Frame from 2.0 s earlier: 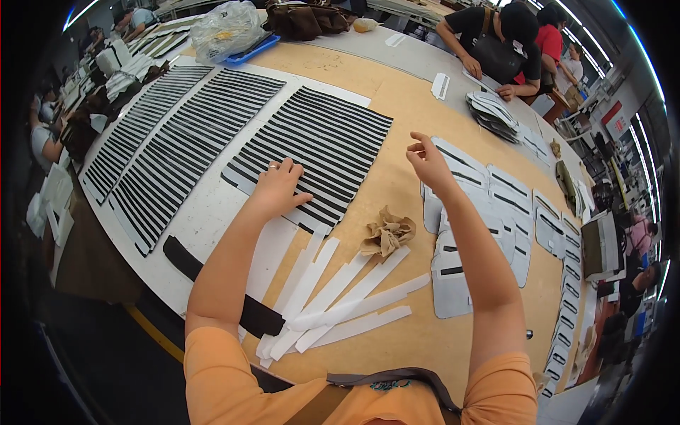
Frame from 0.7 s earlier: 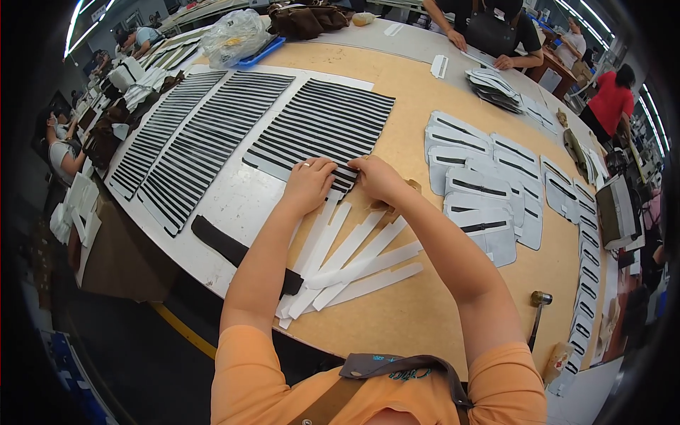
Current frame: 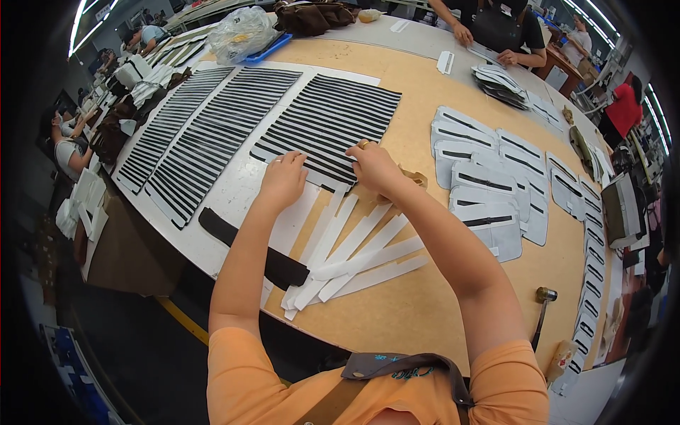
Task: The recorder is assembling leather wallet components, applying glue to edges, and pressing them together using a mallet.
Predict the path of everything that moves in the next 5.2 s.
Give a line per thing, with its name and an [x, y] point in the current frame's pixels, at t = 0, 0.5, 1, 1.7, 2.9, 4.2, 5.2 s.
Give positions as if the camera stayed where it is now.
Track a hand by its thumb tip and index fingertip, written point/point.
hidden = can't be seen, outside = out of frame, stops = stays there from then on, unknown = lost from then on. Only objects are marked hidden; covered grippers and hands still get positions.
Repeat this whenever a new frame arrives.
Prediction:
right hand: [357, 162]/[347, 154] [331, 165]/[330, 161] [325, 155]/[325, 157] [311, 150]/[312, 150] [312, 154]/[316, 154] [359, 175]/[360, 174] [359, 175]/[361, 179]

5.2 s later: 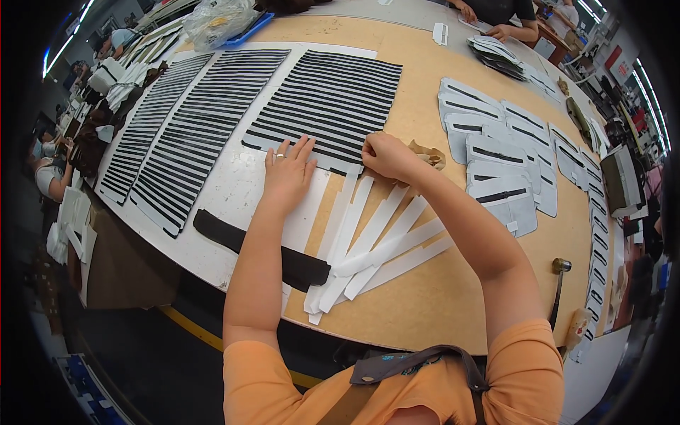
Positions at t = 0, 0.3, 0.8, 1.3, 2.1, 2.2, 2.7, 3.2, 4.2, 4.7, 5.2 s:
grey slotted leather panel: [508, 210] [508, 210] [508, 210] [508, 210] [508, 210] [508, 210] [517, 210] [504, 321] stops
left hand: [312, 161]/[311, 141] [312, 162]/[309, 142] [307, 166]/[302, 148] [305, 165]/[299, 146] [277, 141]/[273, 130] [290, 139]/[289, 131] [468, 245]/[465, 235] [491, 301]/[495, 293] [495, 315]/[510, 298] [498, 316]/[513, 298] [451, 294]/[460, 269]
right hand: [368, 155]/[370, 158] [368, 153]/[369, 157] [330, 153]/[332, 152] [328, 155]/[333, 155] [531, 191]/[529, 190] [537, 233]/[534, 232] [499, 229]/[497, 227] [520, 298]/[523, 290] [518, 309]/[524, 296] [512, 316]/[520, 306] [482, 321]/[485, 309]

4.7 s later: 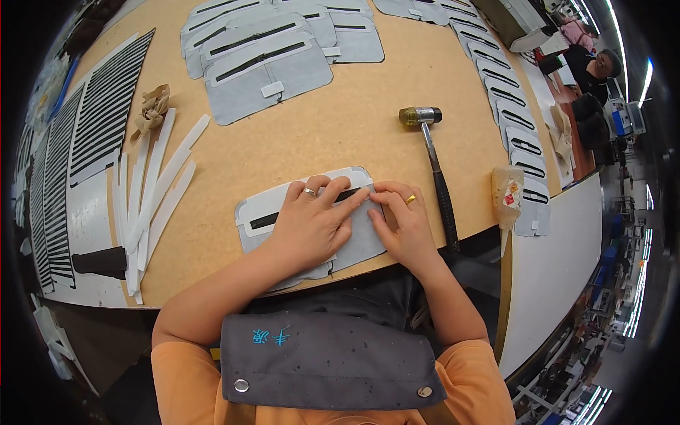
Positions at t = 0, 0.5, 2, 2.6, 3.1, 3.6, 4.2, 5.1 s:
grey slotted leather panel: [313, 227] [309, 232] [300, 234] [315, 227] [314, 226] [309, 227] [310, 225] [301, 227]
left hand: [344, 221]/[356, 190] [252, 220]/[247, 187] [251, 210]/[245, 199] [319, 233]/[325, 206] [336, 201]/[346, 187] [321, 210]/[340, 191] [308, 224]/[321, 203] [291, 228]/[304, 213]
right hand: [372, 213]/[376, 197] [304, 240]/[293, 224] [306, 214]/[280, 194] [340, 160]/[343, 145] [372, 192]/[365, 178] [363, 205]/[356, 192] [353, 209]/[343, 189] [336, 230]/[317, 216]

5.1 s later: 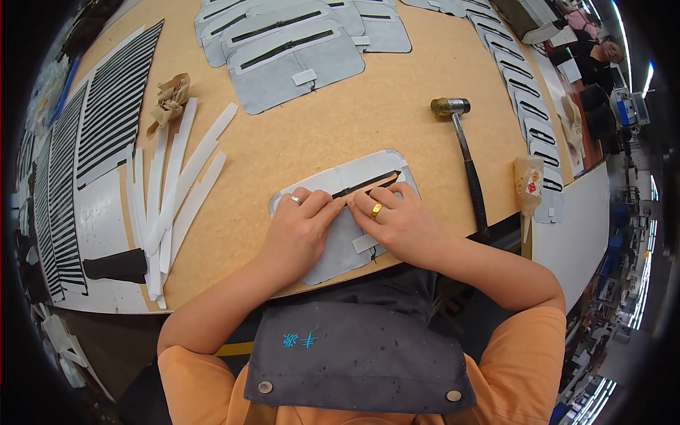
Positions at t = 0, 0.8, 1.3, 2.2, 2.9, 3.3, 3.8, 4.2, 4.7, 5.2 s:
grey slotted leather panel: [345, 217] [364, 215] [362, 213] [375, 203] [320, 187] stops
left hand: [328, 218]/[342, 202] [330, 223]/[341, 202] [303, 247]/[313, 224] [328, 202]/[320, 187] [347, 223]/[351, 203] [346, 213]/[362, 204] [347, 217]/[359, 199] [368, 215]/[379, 198] [368, 202]/[367, 200] [364, 207]/[379, 198]
right hand: [373, 219]/[354, 205] [368, 215]/[358, 193] [355, 234]/[338, 215] [432, 183]/[428, 164] [390, 208]/[389, 194] [388, 208]/[383, 196] [381, 217]/[380, 194] [395, 214]/[401, 191] [391, 215]/[394, 203] [391, 215]/[392, 201]

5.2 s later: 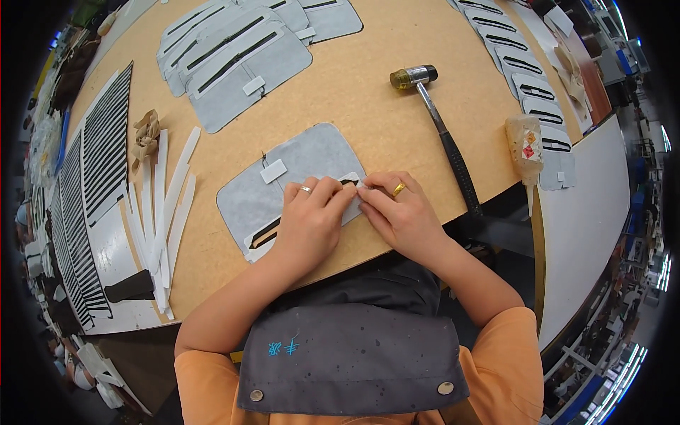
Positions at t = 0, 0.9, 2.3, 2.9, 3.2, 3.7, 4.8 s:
left hand: [338, 202]/[351, 191] [319, 229]/[328, 210] [292, 250]/[303, 232] [292, 252]/[307, 229] [306, 240]/[317, 218] [296, 255]/[299, 233] [293, 260]/[298, 239]
right hand: [367, 207]/[364, 192] [355, 214]/[341, 200] [330, 232]/[315, 225] [343, 235]/[324, 220] [356, 219]/[340, 202] [342, 234]/[316, 222] [335, 238]/[314, 225]

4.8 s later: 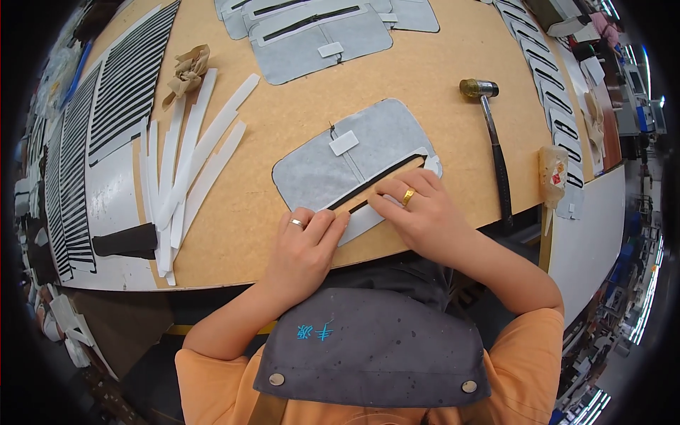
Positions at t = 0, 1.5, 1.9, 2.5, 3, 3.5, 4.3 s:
grey slotted leather panel: [357, 170] [384, 113] [623, 258] [549, 259] [547, 261] [549, 260] [624, 173]
black-handled mallet: [494, 141] [527, 165] [553, 330] [552, 299] [547, 300] [552, 287] [566, 289]
left hand: [329, 237]/[343, 215] [295, 144]/[304, 122] [583, 272]/[594, 283] [515, 291]/[534, 284] [514, 294]/[534, 287] [518, 283]/[539, 273] [619, 142]/[627, 129]
right hand: [382, 221]/[366, 203] [518, 188]/[512, 172] [546, 335]/[554, 323] [536, 320]/[553, 304] [532, 320]/[551, 305] [531, 305]/[551, 292] [553, 300]/[567, 291]

